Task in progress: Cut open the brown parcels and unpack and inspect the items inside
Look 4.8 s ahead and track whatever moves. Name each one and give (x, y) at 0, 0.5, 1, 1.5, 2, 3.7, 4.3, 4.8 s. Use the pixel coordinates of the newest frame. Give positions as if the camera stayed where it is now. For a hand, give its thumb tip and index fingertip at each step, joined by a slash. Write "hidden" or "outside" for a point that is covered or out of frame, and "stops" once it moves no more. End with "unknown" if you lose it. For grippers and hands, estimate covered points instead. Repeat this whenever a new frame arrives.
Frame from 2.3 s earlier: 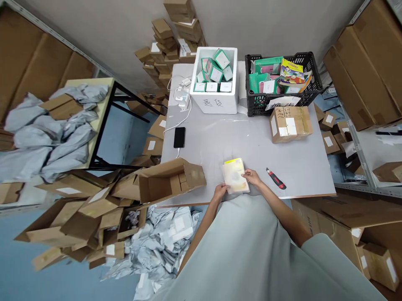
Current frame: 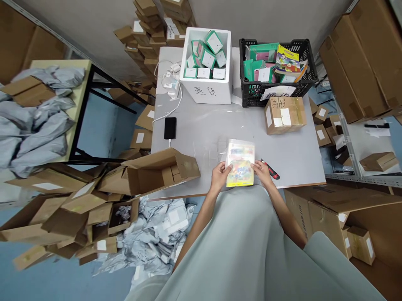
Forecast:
yellow picture book: (241, 165) (238, 165) (238, 168) (244, 165) (245, 167) (226, 161) stops
white foam wrapping sleeve: (239, 160) (237, 161) (231, 159) (246, 154) (245, 155) (262, 151) (224, 165) (157, 181)
left hand: (233, 165)/(232, 165) (228, 164)/(229, 164) (238, 169)/(237, 165) (236, 169)/(230, 159) (232, 171)/(235, 168) (241, 164)/(242, 159) (215, 191)/(212, 172) (147, 195)/(148, 196)
right hand: (250, 164)/(249, 161) (249, 165)/(248, 162) (244, 166)/(246, 162) (256, 162)/(254, 160) (257, 161)/(253, 161) (276, 149)/(273, 153) unknown

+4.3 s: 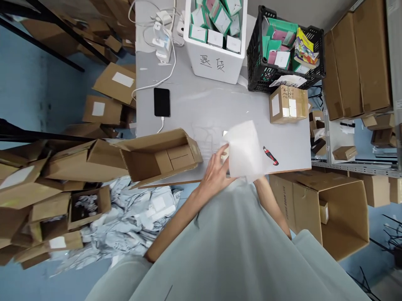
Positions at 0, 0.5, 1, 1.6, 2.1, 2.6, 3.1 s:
white foam wrapping sleeve: (245, 150) (168, 164) (153, 153) (178, 159) (165, 159) stops
left hand: (240, 175)/(236, 157) (163, 179)/(162, 181) (157, 172)/(149, 149) (168, 168)/(167, 155) (204, 159)/(206, 148) unknown

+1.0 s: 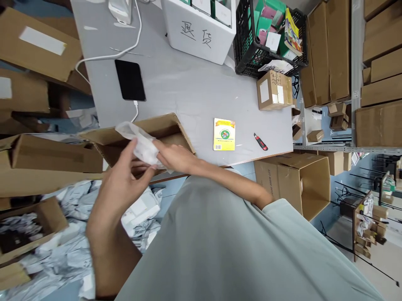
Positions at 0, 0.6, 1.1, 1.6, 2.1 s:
white foam wrapping sleeve: (141, 145) (170, 150) (155, 150) stops
left hand: (155, 165)/(137, 138) (162, 160)/(156, 146) (208, 147)/(208, 135) unknown
right hand: (156, 155)/(149, 148) (170, 167)/(163, 159) (230, 145)/(225, 143) (231, 147)/(231, 142) (230, 145)/(229, 144)

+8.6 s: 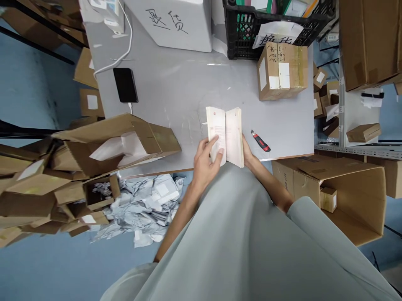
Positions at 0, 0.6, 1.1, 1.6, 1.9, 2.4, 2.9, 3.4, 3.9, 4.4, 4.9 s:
yellow picture book: (225, 137) (226, 137) (226, 137) (224, 137) (218, 145) (213, 143) (219, 140) (215, 124) (233, 109) outside outside
left hand: (222, 151)/(218, 136) (219, 150)/(217, 133) (214, 146)/(209, 133) (210, 148)/(203, 136) (207, 147)/(205, 138) (207, 145)/(198, 135) (209, 140)/(200, 125) (196, 131)/(196, 128) (223, 109)/(220, 106) (260, 17)/(252, 13) (193, 161)/(190, 158)

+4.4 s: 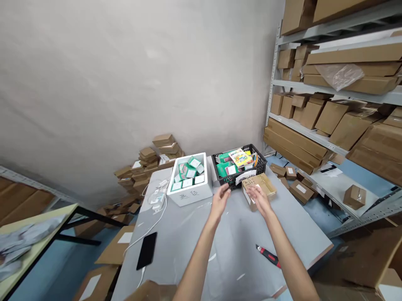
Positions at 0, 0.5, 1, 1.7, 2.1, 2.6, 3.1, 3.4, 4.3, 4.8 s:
open brown cardboard box: (150, 293) (150, 293) (150, 293) outside hidden hidden hidden hidden hidden hidden
left hand: (231, 189)/(229, 186) outside outside unknown
right hand: (251, 188)/(251, 187) (234, 261)/(235, 264) (184, 290)/(190, 285) outside unknown

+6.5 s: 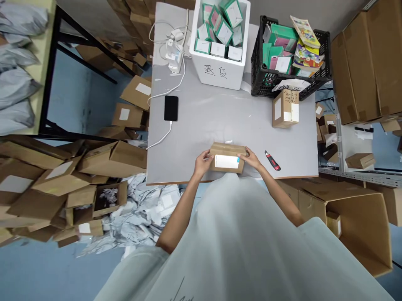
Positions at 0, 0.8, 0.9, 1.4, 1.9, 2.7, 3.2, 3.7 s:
small taped brown parcel: (227, 158) (229, 152) (230, 154) (231, 154) (231, 157) (232, 152) (229, 157) (237, 153)
left hand: (213, 156)/(211, 150) (220, 162)/(216, 158) (217, 158)/(215, 155) (217, 155)/(215, 153) (218, 163)/(214, 154) (217, 161)/(215, 156) (213, 159)/(211, 156) (237, 147)/(238, 142)
right hand: (237, 156)/(242, 146) (243, 159)/(244, 162) (245, 155)/(245, 158) (243, 158)/(245, 159) (246, 161)/(244, 160) (246, 160)/(246, 157) (244, 158)/(245, 161) (264, 145)/(265, 143)

